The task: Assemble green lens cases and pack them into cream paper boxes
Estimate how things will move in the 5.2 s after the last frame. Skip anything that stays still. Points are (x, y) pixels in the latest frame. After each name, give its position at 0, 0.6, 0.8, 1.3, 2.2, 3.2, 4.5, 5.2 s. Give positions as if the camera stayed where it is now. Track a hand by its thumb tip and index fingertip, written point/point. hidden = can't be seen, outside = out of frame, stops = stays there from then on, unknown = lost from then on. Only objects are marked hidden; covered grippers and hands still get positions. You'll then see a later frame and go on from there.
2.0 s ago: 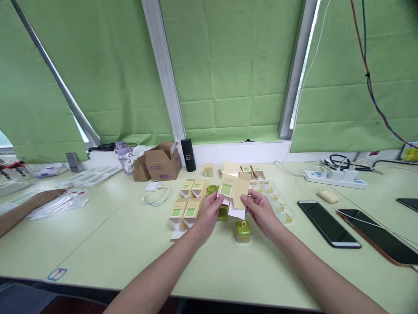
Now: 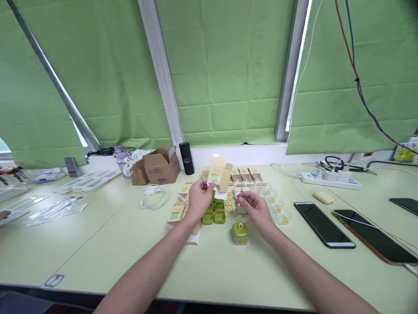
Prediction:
cream paper box: (219, 174) (211, 172) (212, 172) (214, 172) stops
green case lid with ring: (240, 230) (240, 230) (240, 230) (240, 230) (240, 230) (240, 230) (235, 210) (231, 201)
clear plastic case cup: (240, 240) (240, 240) (240, 240) (240, 240) (240, 240) (240, 240) (238, 219) (236, 205)
left hand: (212, 183)/(212, 187) (210, 173)/(208, 175) (212, 173)/(209, 174) (217, 173)/(213, 174) (215, 177)/(210, 176) (220, 186)/(220, 185) (239, 219)/(233, 204) (228, 199)/(224, 194)

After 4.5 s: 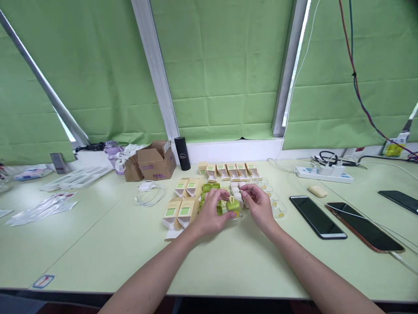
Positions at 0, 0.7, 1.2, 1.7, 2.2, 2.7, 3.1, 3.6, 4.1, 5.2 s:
green case lid with ring: (233, 205) (228, 196) (233, 191) (230, 194) (227, 196) (227, 197) (228, 199) (227, 200) (226, 198) (211, 192)
clear plastic case cup: (235, 214) (233, 200) (234, 197) (236, 196) (233, 199) (234, 200) (237, 202) (237, 204) (237, 202) (251, 193)
left hand: (236, 214)/(230, 199) (225, 195)/(220, 189) (224, 196)/(224, 191) (223, 195)/(223, 191) (221, 192)/(222, 190) (222, 194)/(222, 192) (222, 196)/(222, 200) (222, 197)/(222, 201) (221, 196)/(222, 200) (210, 192)/(209, 192)
right hand: (241, 191)/(241, 190) (235, 199)/(234, 192) (241, 191)/(235, 191) (241, 194)/(237, 190) (235, 199)/(237, 188) (230, 203)/(236, 188) (229, 208)/(230, 192) (228, 208)/(231, 192) (229, 206)/(232, 191) (248, 196)/(245, 199)

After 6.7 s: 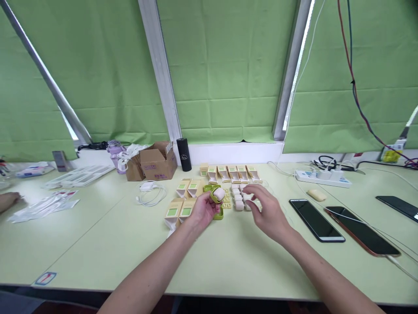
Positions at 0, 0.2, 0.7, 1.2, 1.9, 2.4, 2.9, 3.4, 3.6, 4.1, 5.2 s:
green case lid with ring: hidden (218, 199) (222, 202) (230, 192) (227, 197) (223, 200) (224, 200) (223, 199) (222, 199) (223, 198) (223, 195)
clear plastic case cup: (254, 202) (285, 226) stops
white cylindrical insert: hidden (221, 196) (227, 200) (235, 190) (231, 194) (228, 199) (230, 200) (231, 199) (230, 199) (232, 198) (236, 193)
right hand: (250, 200)/(242, 194) (232, 202)/(223, 189) (229, 206)/(225, 193) (236, 196)/(237, 188) (230, 200)/(231, 191) (229, 204)/(230, 191) (232, 204)/(225, 192) (232, 203)/(225, 193) (231, 203)/(223, 193) (229, 202)/(228, 194) (237, 192)/(234, 190)

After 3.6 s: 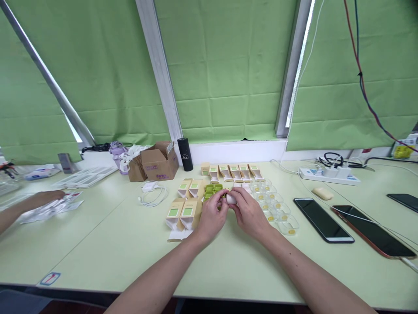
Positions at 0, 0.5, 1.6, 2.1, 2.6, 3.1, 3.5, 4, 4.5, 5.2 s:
white cylindrical insert: (231, 199) (233, 198) (238, 192) (244, 187) (246, 189) (253, 195) (254, 210) stops
left hand: (225, 199)/(230, 192) (229, 201)/(230, 190) (227, 196)/(224, 187) (222, 195)/(218, 183) (221, 195)/(218, 184) (223, 195)/(220, 185) (224, 196)/(221, 185) (224, 197)/(221, 185) (224, 197)/(219, 184) (225, 199)/(216, 189)
right hand: (233, 203)/(225, 192) (231, 202)/(230, 194) (239, 191)/(236, 189) (248, 185)/(241, 186) (242, 191)/(244, 182) (251, 199)/(248, 186) (263, 214)/(252, 211) (264, 217)/(253, 214) (264, 211)/(253, 201) (225, 203)/(228, 187)

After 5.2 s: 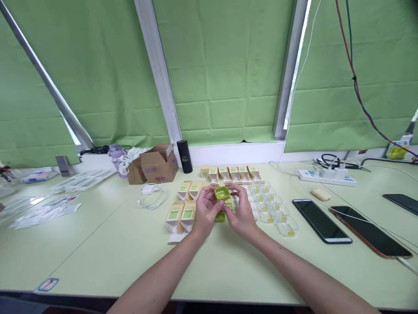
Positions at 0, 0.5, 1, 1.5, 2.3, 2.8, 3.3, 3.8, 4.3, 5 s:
green case lid with ring: (222, 194) (227, 197) stops
left hand: (225, 201)/(216, 191) (229, 201)/(223, 201) (227, 199)/(226, 204) (224, 198)/(222, 192) (224, 201)/(224, 194) (224, 201)/(225, 197) stops

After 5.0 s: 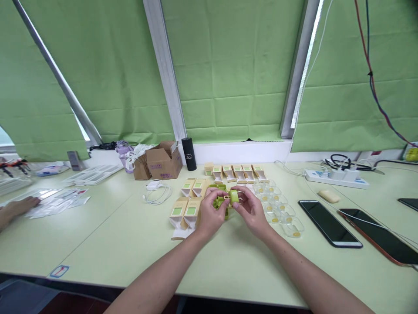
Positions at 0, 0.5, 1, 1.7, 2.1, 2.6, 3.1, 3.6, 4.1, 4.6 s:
left hand: (227, 199)/(228, 197) (229, 202)/(229, 189) (231, 203)/(231, 188) (231, 205)/(234, 193) (233, 206)/(238, 195) (232, 206)/(238, 196) (232, 206)/(238, 195) stops
right hand: (233, 202)/(232, 190) (236, 201)/(236, 183) (239, 202)/(230, 189) (241, 202)/(236, 198) (243, 201)/(235, 200) (242, 201)/(236, 202) stops

